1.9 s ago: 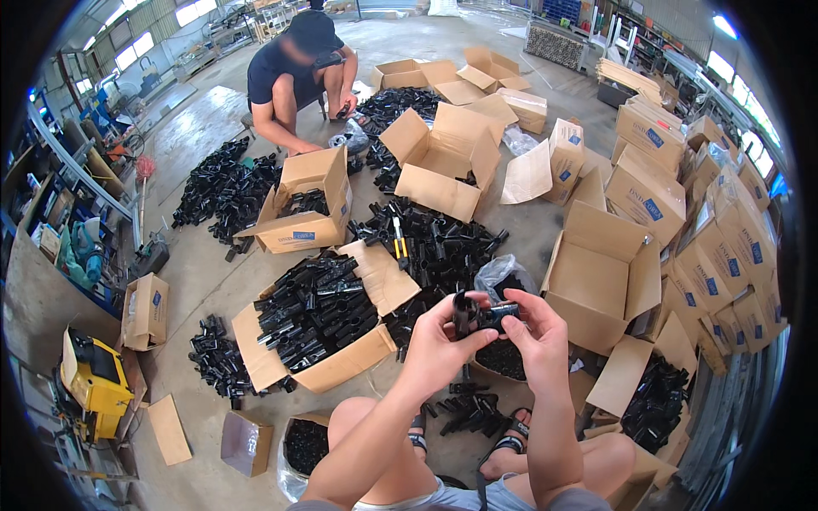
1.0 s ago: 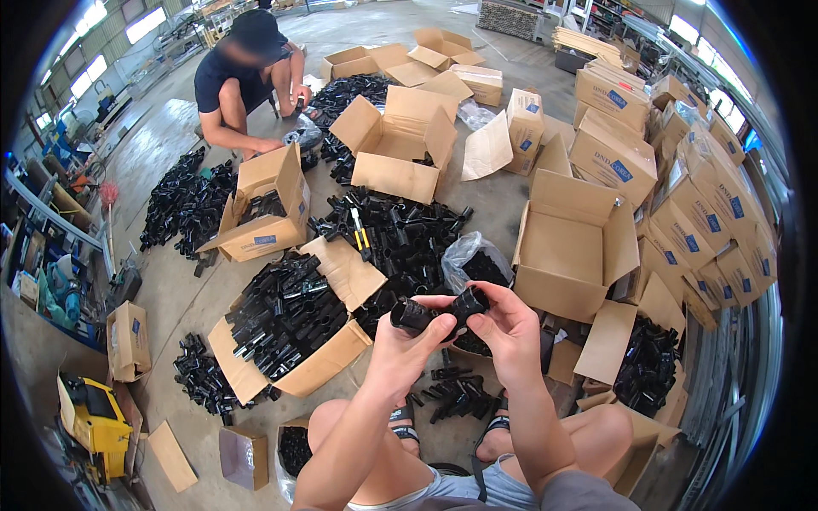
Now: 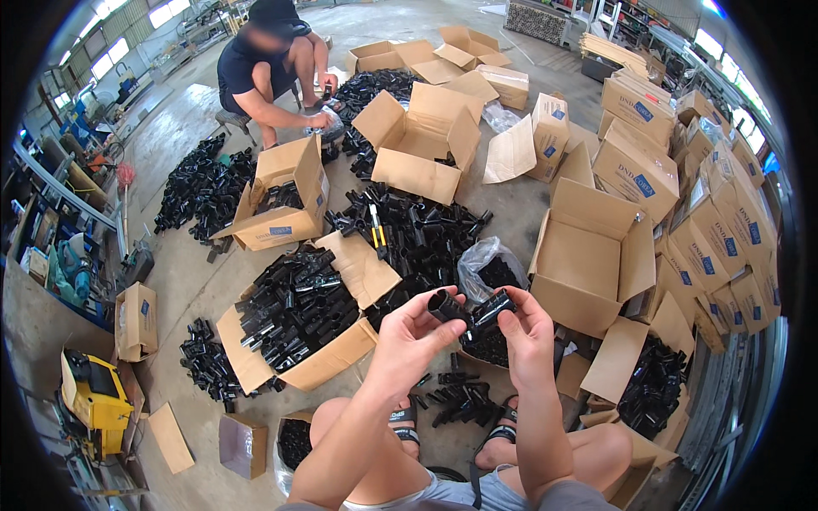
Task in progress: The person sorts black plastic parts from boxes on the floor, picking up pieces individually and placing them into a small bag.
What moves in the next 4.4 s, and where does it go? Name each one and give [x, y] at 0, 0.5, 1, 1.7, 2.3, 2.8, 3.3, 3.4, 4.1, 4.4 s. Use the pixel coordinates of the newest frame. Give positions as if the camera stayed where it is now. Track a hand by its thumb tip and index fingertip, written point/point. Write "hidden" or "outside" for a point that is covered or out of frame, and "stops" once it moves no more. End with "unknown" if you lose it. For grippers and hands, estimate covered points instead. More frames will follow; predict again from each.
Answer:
black pipe joint assembly: [469, 313] [463, 308] [447, 307] [446, 307] [446, 300] [437, 301] [447, 312] [449, 313] [446, 319] [452, 309]
left hand: [466, 329]/[455, 290] [459, 314]/[444, 276] [452, 321]/[439, 284] [447, 323]/[438, 291] [441, 319]/[433, 284] [428, 303]/[410, 266] [457, 327]/[439, 286] [463, 333]/[440, 291] [466, 336]/[442, 298] [465, 333]/[447, 300]
right hand: [499, 314]/[498, 291] [494, 307]/[498, 280] [467, 323]/[468, 312] [463, 325]/[465, 312] [469, 310]/[473, 293] [461, 322]/[475, 282] [475, 314]/[477, 288] [475, 315]/[477, 289] [476, 319]/[476, 296] [479, 313]/[481, 291]

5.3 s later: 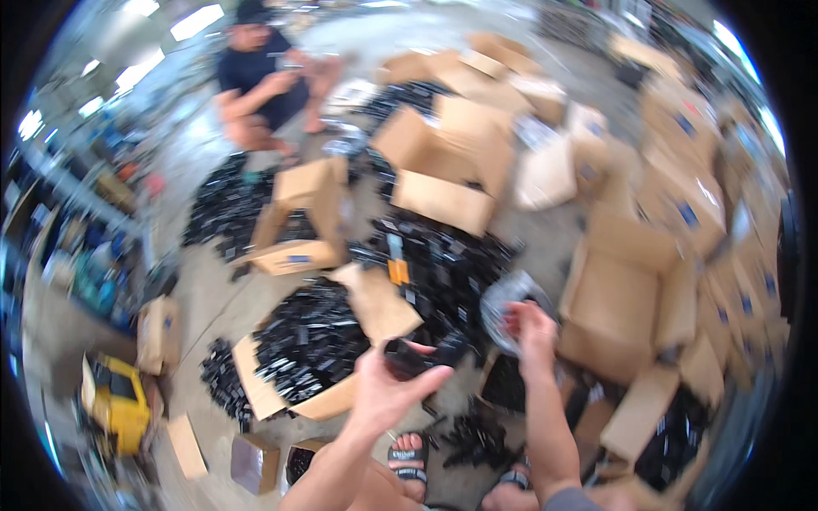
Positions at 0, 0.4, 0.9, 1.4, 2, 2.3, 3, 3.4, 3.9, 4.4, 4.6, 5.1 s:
black pipe joint assembly: [424, 356] [419, 339] [381, 327] [385, 360] [410, 383] [429, 379] [460, 396] [461, 391] [447, 365] [451, 370] [450, 371] [438, 366]
small black bolt: hidden hidden [481, 333] [435, 372] hidden hidden hidden hidden hidden hidden hidden hidden
left hand: [443, 374]/[426, 355] [439, 352]/[423, 334] [395, 336]/[389, 321] [395, 375]/[390, 352] [426, 414]/[411, 380] [437, 395]/[423, 371] [452, 386]/[463, 368] [442, 378]/[455, 371] [427, 360]/[439, 352] [431, 363]/[438, 355] [430, 364]/[437, 356] [418, 360]/[421, 349]
right hand: [508, 320]/[505, 314] [515, 329]/[521, 322] [488, 338]/[491, 325] [441, 382]/[449, 370] [451, 388]/[449, 379] [454, 382]/[444, 378] [458, 391]/[461, 374] [467, 384]/[472, 372] [504, 401]/[515, 396] [511, 394]/[514, 390] stops

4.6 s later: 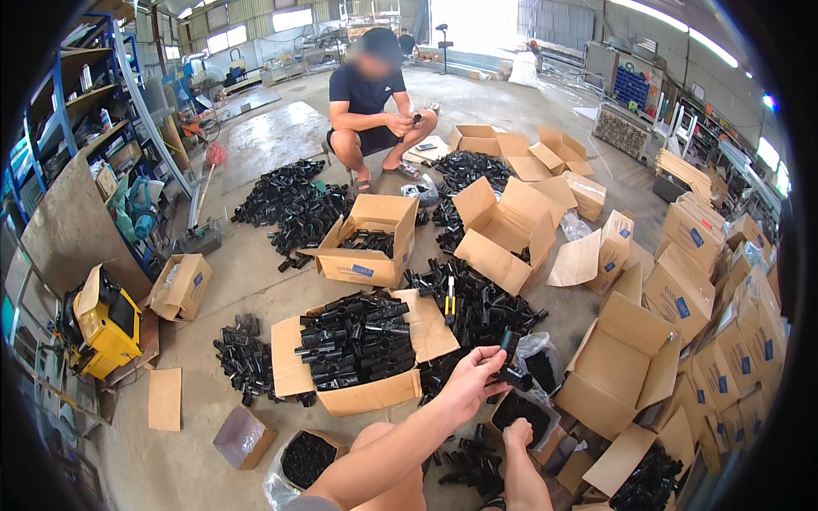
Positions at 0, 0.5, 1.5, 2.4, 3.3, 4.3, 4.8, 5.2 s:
black pipe joint assembly: [511, 362] [505, 356] [502, 344] [501, 331] [504, 327] [503, 337] stops
small black nut: hidden hidden [533, 344] [510, 340] [511, 337] hidden hidden hidden
left hand: [502, 352]/[502, 351] [495, 347]/[493, 344] [493, 342]/[487, 333] stops
right hand: [513, 430]/[515, 427] [515, 429]/[516, 427] [534, 350]/[538, 338] [510, 349]/[518, 336] [511, 344]/[516, 339] [513, 347]/[516, 344] [512, 351]/[517, 346] [509, 352]/[513, 347]

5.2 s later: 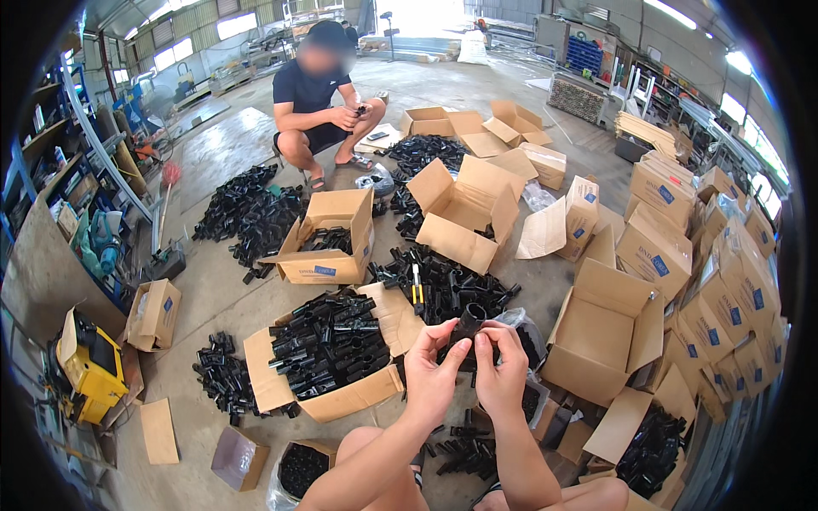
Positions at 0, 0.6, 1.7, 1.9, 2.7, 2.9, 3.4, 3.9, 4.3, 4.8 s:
black pipe joint assembly: [468, 326] [472, 326] [496, 345] [499, 347] [525, 367] [542, 388] outside hidden hidden hidden
left hand: [466, 343]/[457, 327] [471, 344]/[461, 327] [488, 368]/[479, 333] [490, 368]/[484, 338] [507, 394]/[499, 374] [514, 417]/[513, 388] [499, 415]/[508, 383] [491, 393]/[494, 379] [495, 388]/[485, 394] [476, 377]/[476, 355]
right hand: [478, 341]/[483, 334] [481, 344]/[485, 333] [512, 348]/[502, 344] [514, 351]/[505, 346] [540, 367]/[536, 353] [557, 394]/[562, 378] outside [671, 482]/[659, 494] [486, 442]/[493, 436] [471, 416]/[471, 413]

